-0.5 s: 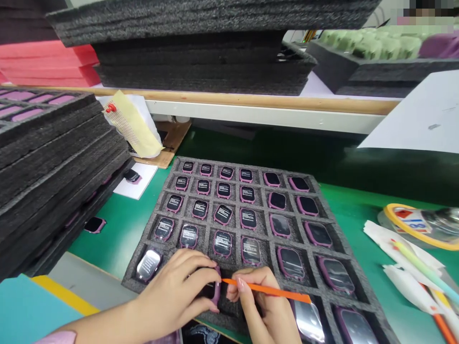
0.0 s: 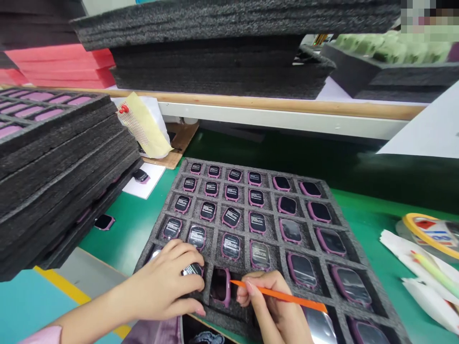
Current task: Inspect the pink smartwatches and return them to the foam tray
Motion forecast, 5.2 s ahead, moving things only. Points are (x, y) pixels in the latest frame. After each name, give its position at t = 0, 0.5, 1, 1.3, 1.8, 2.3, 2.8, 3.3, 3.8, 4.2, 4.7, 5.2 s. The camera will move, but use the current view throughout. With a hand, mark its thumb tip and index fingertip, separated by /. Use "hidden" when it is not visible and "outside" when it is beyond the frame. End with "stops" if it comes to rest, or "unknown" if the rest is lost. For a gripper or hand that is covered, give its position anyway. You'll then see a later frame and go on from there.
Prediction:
orange stylus: (278, 295) (235, 278) (231, 282) (230, 285) (198, 284) (190, 273) (192, 284) outside (458, 302) (376, 237) (369, 239) (364, 241)
gray foam grid tray: (247, 236) (247, 236) (247, 236) (247, 236) (247, 236) (247, 236) (247, 236) (233, 227) (277, 224) (273, 221) stops
pink smartwatch: (191, 272) (183, 271) (183, 274) (183, 273) hidden hidden hidden (229, 266) stops
pink smartwatch: (154, 255) hidden hidden hidden (153, 258) (152, 259) (152, 259) (193, 258) stops
pink smartwatch: (260, 255) (260, 255) (260, 255) (260, 255) (260, 255) (260, 255) (260, 255) (260, 255) (260, 255) (260, 255) (296, 242) (301, 243)
left hand: (204, 310)/(196, 290) (192, 301)/(192, 278) (194, 308)/(191, 263) (189, 306)/(179, 267) (159, 286)/(161, 268) (157, 280)/(160, 265) (158, 273)/(155, 242) unknown
right hand: (252, 283)/(245, 293) (214, 271)/(207, 274) (210, 276)/(204, 276) (211, 276)/(204, 277) (184, 274)/(174, 273) (176, 266)/(169, 269) (178, 277)/(170, 275) (437, 325)/(427, 305) (432, 274)/(365, 246) (352, 214)/(324, 228) (347, 224)/(334, 239) (336, 227)/(324, 245)

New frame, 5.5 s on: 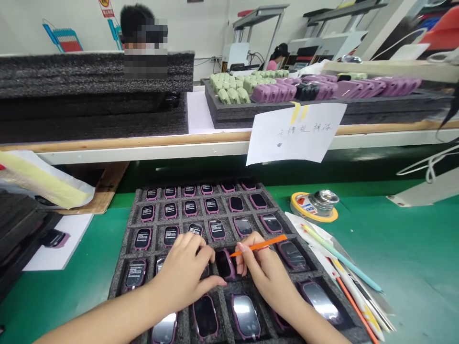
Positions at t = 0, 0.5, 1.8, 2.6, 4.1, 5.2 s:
orange stylus: (259, 246) (233, 250) (189, 249) (189, 260) (155, 257) (155, 227)
pink smartwatch: (135, 274) (135, 274) hidden (137, 277) (124, 278) (131, 281)
pink smartwatch: (143, 238) (143, 238) (143, 238) (143, 238) (143, 238) (132, 245)
left hand: (220, 280)/(211, 262) (197, 283)/(199, 271) (169, 291)/(167, 277) (155, 278)/(148, 273) (138, 300)/(135, 259) (141, 257)/(139, 241)
right hand: (238, 241)/(241, 258) (214, 246)/(212, 256) (172, 247)/(176, 258) (170, 263)/(172, 274) (134, 260)/(142, 268) (138, 225)/(148, 230)

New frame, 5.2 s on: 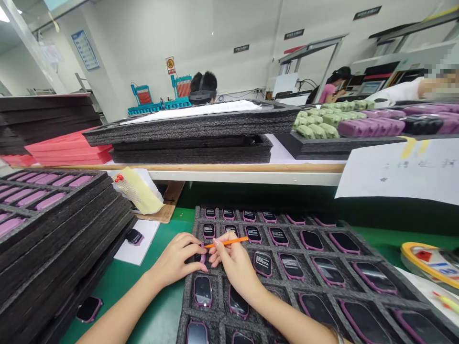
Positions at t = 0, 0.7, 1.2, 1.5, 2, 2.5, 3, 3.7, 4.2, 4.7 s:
orange stylus: (227, 243) (221, 245) (273, 235) (263, 240) (257, 246) (254, 247) (300, 231) (301, 244) (296, 250) (310, 240)
pink smartwatch: hidden hidden (235, 262) (228, 260) (228, 260) (226, 257) hidden hidden hidden hidden
pink smartwatch: (263, 264) (263, 264) (263, 264) (263, 264) (263, 264) (263, 264) (263, 264) (259, 263) (256, 256) (259, 256)
left hand: (209, 271)/(204, 253) (207, 266)/(202, 243) (243, 269)/(244, 260) (237, 268)/(237, 259) (233, 274)/(232, 253) (233, 271)/(228, 248) (255, 265)/(256, 257) (268, 275)/(270, 264) (263, 273)/(259, 248) (276, 276)/(267, 248)
right hand: (215, 237)/(216, 244) (206, 240)/(209, 247) (258, 226)/(256, 233) (249, 231)/(249, 240) (244, 240)/(243, 250) (242, 242)/(242, 254) (282, 227)/(280, 236) (286, 238)/(284, 248) (282, 245)/(280, 255) (295, 235)/(294, 245)

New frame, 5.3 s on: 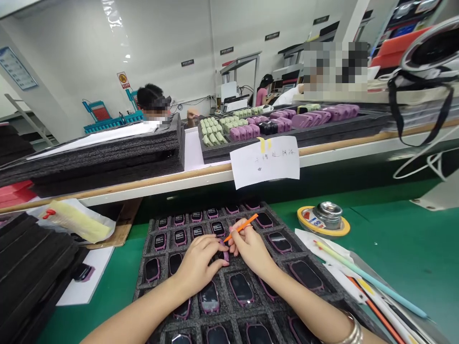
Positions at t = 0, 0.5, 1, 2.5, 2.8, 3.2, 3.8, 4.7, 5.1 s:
orange stylus: (241, 227) (239, 229) (248, 218) (219, 213) (214, 215) (212, 216) (204, 217) (192, 223) (194, 220)
left hand: (225, 263)/(226, 252) (225, 256)/(224, 238) (221, 237)/(223, 228) (201, 243)/(201, 234) (202, 243)/(198, 228) (202, 244)/(195, 225) (182, 248)/(181, 240) (182, 250)/(173, 237) (167, 243)/(167, 242)
right hand: (225, 224)/(228, 232) (223, 229)/(228, 236) (230, 216)/(229, 223) (205, 213)/(206, 219) (199, 215)/(200, 219) (198, 218)/(199, 223) (191, 218)/(192, 222) (178, 225)/(180, 229) (180, 222)/(181, 226)

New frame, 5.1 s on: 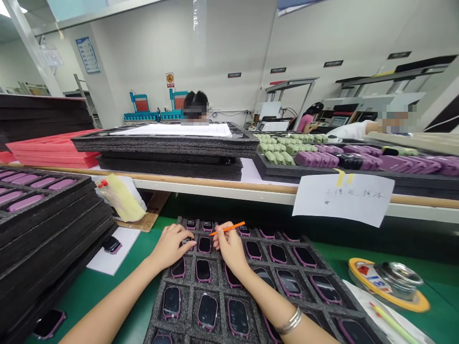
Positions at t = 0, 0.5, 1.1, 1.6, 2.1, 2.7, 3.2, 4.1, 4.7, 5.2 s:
orange stylus: (227, 228) (207, 224) (203, 228) (201, 227) (219, 220) (208, 214) (206, 215) (231, 213) (223, 215) (222, 215)
left hand: (195, 242)/(193, 240) (190, 250)/(189, 243) (189, 250)/(186, 232) (187, 249)/(188, 230) (199, 226)/(196, 221) (193, 227)/(192, 221) (192, 225)/(191, 218) (214, 229)/(210, 223) (210, 228)/(209, 219) (209, 227)/(207, 219)
right hand: (212, 225)/(211, 230) (194, 219)/(192, 224) (190, 226)/(190, 231) (189, 226)/(189, 231) (207, 214)/(204, 217) (196, 210)/(196, 214) (194, 213)/(194, 218) (221, 208)/(221, 211) (214, 210)/(214, 214) (212, 212)/(212, 214)

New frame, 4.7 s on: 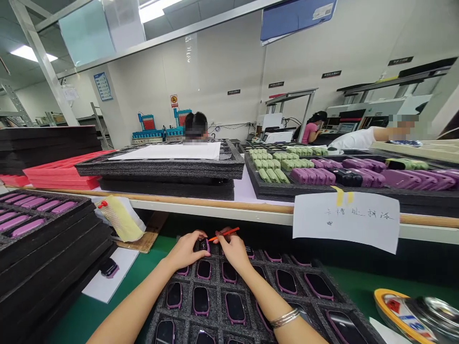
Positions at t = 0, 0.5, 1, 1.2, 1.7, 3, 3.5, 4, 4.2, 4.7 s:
orange stylus: (224, 234) (222, 235) (257, 232) (255, 234) (251, 234) (244, 238) (267, 232) stops
left hand: (210, 250)/(208, 239) (208, 248)/(207, 239) (230, 256)/(231, 248) (232, 254)/(230, 247) (229, 254)/(227, 244) (229, 251)/(227, 239) (253, 259)/(250, 248) (254, 260)/(252, 250) (255, 259)/(253, 250) (254, 254)/(251, 247)
right hand: (213, 229)/(214, 233) (211, 232)/(212, 234) (245, 227)/(245, 229) (243, 228)/(243, 230) (240, 229)/(240, 232) (232, 235)/(233, 237) (258, 225)/(256, 229) stops

